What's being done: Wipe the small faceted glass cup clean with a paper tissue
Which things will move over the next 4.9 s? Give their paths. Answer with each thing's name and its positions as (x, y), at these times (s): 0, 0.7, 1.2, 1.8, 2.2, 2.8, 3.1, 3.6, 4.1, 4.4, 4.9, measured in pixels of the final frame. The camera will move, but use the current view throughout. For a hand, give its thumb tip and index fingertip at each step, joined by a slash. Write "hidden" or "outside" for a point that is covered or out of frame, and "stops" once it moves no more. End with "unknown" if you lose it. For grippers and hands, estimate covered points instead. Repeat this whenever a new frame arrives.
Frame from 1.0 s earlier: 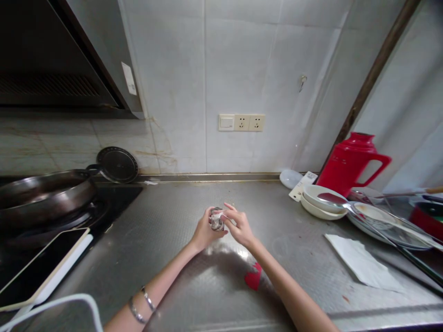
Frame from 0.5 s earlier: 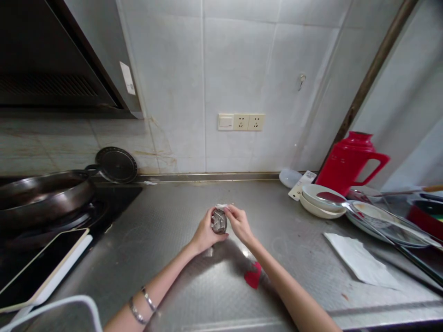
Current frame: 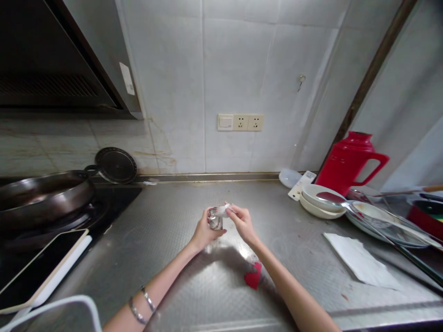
small folded white tissue: (222, 209) (212, 219) (224, 211) (219, 210) (222, 211) (215, 214) (213, 220) (214, 212) (214, 220) (224, 203) (216, 216)
left hand: (226, 231)/(215, 210) (226, 232)/(220, 213) (227, 231)/(217, 211) (227, 227)/(220, 212) (224, 222)/(216, 213) (224, 226)/(220, 214) (219, 222)/(216, 214) (224, 229)/(218, 213) (222, 222)/(216, 214) (227, 228)/(218, 213) (221, 221)/(215, 212)
right hand: (227, 209)/(222, 216) (220, 223)/(209, 216) (227, 211)/(222, 218) (223, 213)/(215, 209) (226, 210)/(220, 214) (222, 218)/(212, 212) (219, 222)/(209, 220) (220, 214)/(212, 210) (221, 220)/(211, 220) (228, 207)/(221, 208) (223, 218)/(212, 213)

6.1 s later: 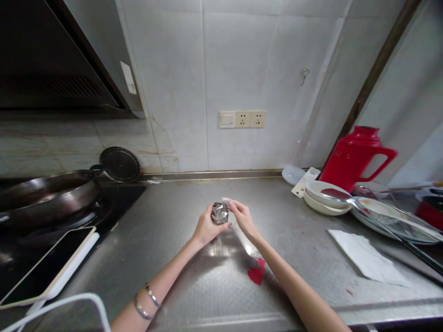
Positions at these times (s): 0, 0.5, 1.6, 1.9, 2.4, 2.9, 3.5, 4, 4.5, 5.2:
small folded white tissue: (226, 200) (225, 199) (230, 199) (224, 204) (232, 199) (222, 209) (220, 208) (214, 220) (223, 205) (231, 202)
right hand: (229, 203)/(223, 201) (221, 212)/(220, 201) (233, 200)/(229, 207) (227, 207)/(221, 208) (235, 199)/(229, 205) (225, 211)/(217, 209) (224, 209)/(218, 210) (220, 223)/(210, 221) (227, 207)/(221, 205) (234, 200)/(228, 203)

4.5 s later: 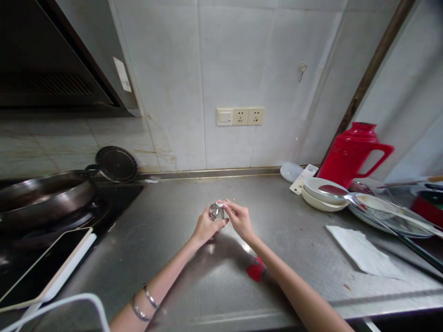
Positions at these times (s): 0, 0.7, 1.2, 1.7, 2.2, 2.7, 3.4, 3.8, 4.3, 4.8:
left hand: (227, 219)/(220, 209) (226, 219)/(215, 204) (224, 221)/(214, 202) (227, 234)/(213, 195) (228, 229)/(218, 202) stops
right hand: (225, 205)/(219, 204) (232, 199)/(226, 202) (216, 219)/(215, 200) (221, 204)/(218, 207) (223, 203)/(221, 209) (226, 205)/(220, 204) (229, 201)/(224, 201) (224, 209)/(216, 209) (228, 200)/(222, 199) (225, 206)/(220, 208)

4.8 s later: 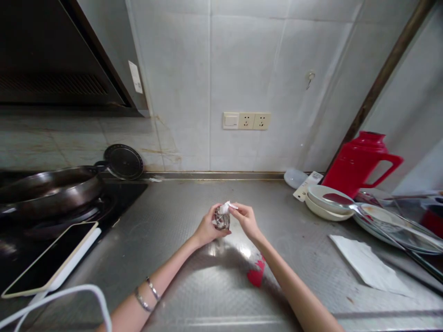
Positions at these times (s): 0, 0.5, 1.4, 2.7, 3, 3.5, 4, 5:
small faceted glass cup: (221, 219) (221, 218) (220, 219) (215, 209) (215, 209) (217, 211) (221, 216) (218, 212)
left hand: (230, 233)/(222, 206) (232, 233)/(222, 205) (230, 230)/(224, 206) (226, 217)/(220, 207) (225, 217)/(218, 208) (227, 218)/(221, 211) (230, 225)/(222, 213) (229, 220)/(224, 211)

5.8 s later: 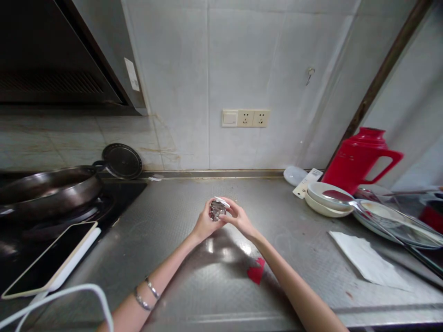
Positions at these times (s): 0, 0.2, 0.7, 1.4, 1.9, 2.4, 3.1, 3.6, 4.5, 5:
small faceted glass cup: (217, 210) (218, 211) (221, 215) (221, 217) (217, 214) (222, 219) (222, 216) (221, 215) (219, 213) (215, 211)
small folded white tissue: (221, 201) (223, 200) (221, 201) (223, 202) (226, 202) (219, 209) (221, 206) (224, 207) (230, 197) (221, 210)
left hand: (227, 220)/(216, 200) (228, 224)/(213, 196) (229, 232)/(220, 200) (231, 231)/(219, 204) (227, 225)/(216, 202) (227, 230)/(222, 206) (232, 229)/(224, 208) (232, 225)/(223, 211) (229, 220)/(220, 213) (228, 216)/(222, 212)
right hand: (220, 216)/(218, 199) (220, 213)/(219, 200) (225, 202)/(219, 207) (227, 205)/(221, 205) (231, 203)/(225, 203) (229, 212)/(217, 208) (227, 208)/(219, 206) (228, 206)/(223, 210) (233, 203)/(227, 203) (223, 211)/(216, 210)

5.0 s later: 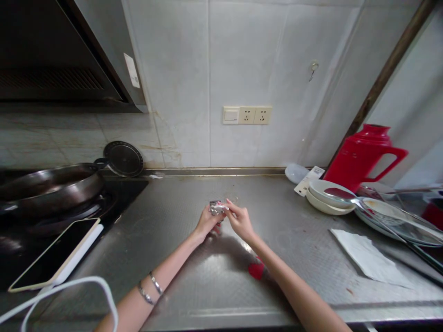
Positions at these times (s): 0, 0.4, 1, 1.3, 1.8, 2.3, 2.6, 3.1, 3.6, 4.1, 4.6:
small faceted glass cup: (216, 208) (218, 212) (216, 209) (219, 218) (222, 210) (219, 210) (219, 211) (218, 209) (222, 214) (220, 210) (220, 210)
small folded white tissue: (222, 207) (216, 207) (224, 203) (216, 206) (224, 198) (226, 195) (225, 197) (227, 200) (221, 205) (233, 195) (225, 202)
left hand: (229, 213)/(223, 209) (232, 219)/(228, 215) (229, 215)/(222, 210) (226, 210)/(226, 210) (229, 224)/(221, 199) (229, 222)/(220, 199) (231, 222)/(219, 199) (230, 218)/(216, 199) (230, 225)/(224, 203) (232, 222)/(219, 200) (232, 220)/(219, 203)
right hand: (224, 208)/(217, 207) (226, 209)/(216, 204) (229, 202)/(223, 203) (224, 212)/(216, 204) (222, 215)/(221, 198) (228, 199)/(222, 198) (228, 201)/(223, 198) (231, 202)/(224, 201) (229, 209)/(217, 203) (237, 198)/(231, 197) (231, 203)/(224, 203)

